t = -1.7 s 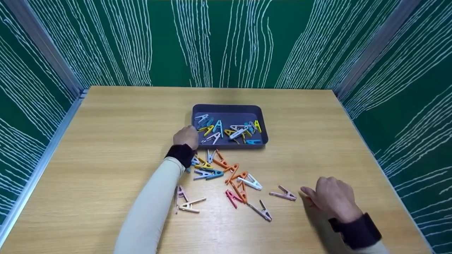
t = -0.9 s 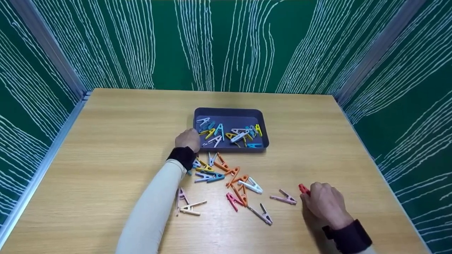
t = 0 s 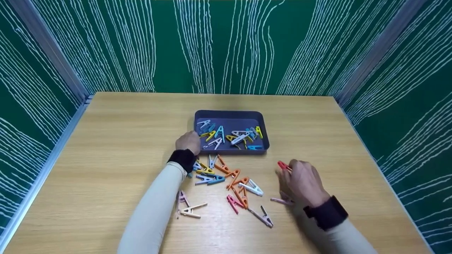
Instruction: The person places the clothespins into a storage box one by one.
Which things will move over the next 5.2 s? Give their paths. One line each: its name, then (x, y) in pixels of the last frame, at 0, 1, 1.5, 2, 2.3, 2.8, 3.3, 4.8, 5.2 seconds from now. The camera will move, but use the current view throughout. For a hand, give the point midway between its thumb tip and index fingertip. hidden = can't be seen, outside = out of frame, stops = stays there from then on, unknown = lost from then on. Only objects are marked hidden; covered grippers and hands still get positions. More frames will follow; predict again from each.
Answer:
red clothespin: (284, 167) (256, 133) (234, 125) stops
bright blue clothespin: hidden hidden hidden hidden hidden (188, 169) (189, 167) (192, 148) (206, 137)
left hand: (205, 139) (204, 140) (205, 140) (205, 140) (205, 140) (198, 136) (197, 170) (198, 151) (212, 137)
right hand: (296, 170) (268, 135) (262, 122) (276, 139) stops

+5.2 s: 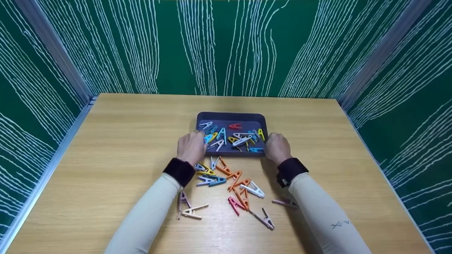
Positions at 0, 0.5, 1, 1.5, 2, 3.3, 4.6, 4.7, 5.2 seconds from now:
pale blue clothespin: (199, 168) (199, 168) (199, 168) (199, 168) (196, 169) (225, 131) (228, 134) stops
left hand: (214, 139) (214, 137) (205, 143) (202, 165) (200, 171) (232, 135) (221, 139) (220, 143) (215, 165)

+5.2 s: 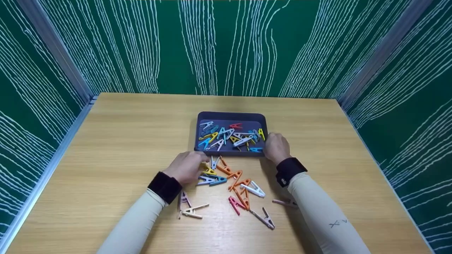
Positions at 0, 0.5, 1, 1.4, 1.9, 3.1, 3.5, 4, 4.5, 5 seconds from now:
pair of yellow clothespins: (209, 171) (209, 172) (210, 170) (218, 158) (229, 141) (222, 147) stops
purple clothespin: hidden hidden hidden hidden hidden (195, 157) (196, 157) (195, 160) (202, 150) (209, 131)
left hand: (215, 165) (211, 170) (213, 172) (223, 162) (232, 141) (199, 149) (200, 157) (196, 160) (209, 154) (213, 131)

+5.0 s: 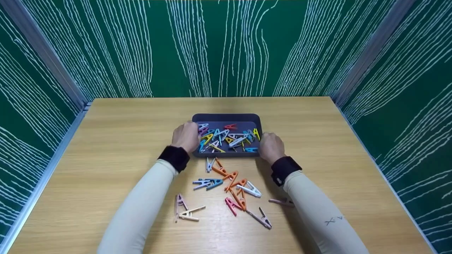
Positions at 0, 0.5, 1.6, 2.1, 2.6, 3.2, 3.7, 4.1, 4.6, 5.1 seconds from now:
pale blue clothespin: (202, 184) (202, 184) (202, 184) (203, 183) (203, 184) (207, 159) (211, 134) (208, 130) (211, 134) (211, 134)
left hand: (208, 133) (212, 129) (211, 167) (205, 186) (201, 184) (211, 164) (213, 140) (212, 134) (211, 131) (205, 163)

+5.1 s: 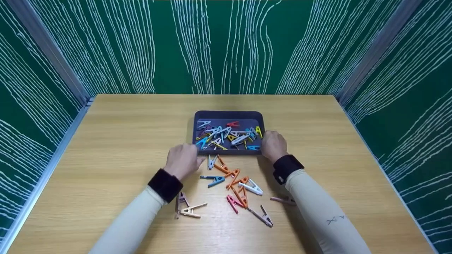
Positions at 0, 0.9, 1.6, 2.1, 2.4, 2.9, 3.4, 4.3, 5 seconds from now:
pale pink clothespin: (182, 200) (182, 202) (194, 189) (208, 161) (218, 147) (223, 137) (222, 140) stops
left hand: (208, 160) (195, 199) (195, 190) (213, 165) (221, 150) (226, 136) (221, 131) (203, 137) (203, 137)

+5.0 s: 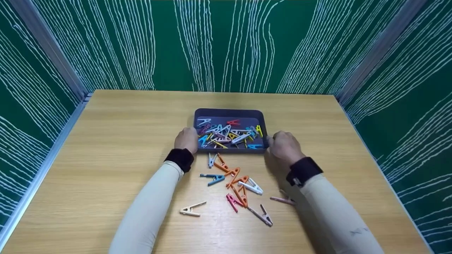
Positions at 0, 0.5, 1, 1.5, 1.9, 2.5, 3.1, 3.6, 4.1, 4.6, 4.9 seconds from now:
pale pink clothespin: (285, 199) (285, 199) (285, 198) (283, 196) (278, 187) (264, 141) (252, 143) stops
white clothespin: (253, 186) (253, 186) (253, 186) (253, 186) (253, 186) (253, 186) (253, 186) (253, 186) (253, 188) (254, 179) (264, 181)
right hand: (279, 141) (281, 178) (288, 182) (297, 197) (293, 187) (275, 143) (269, 137) (270, 143) (258, 176) (262, 176) (271, 167)

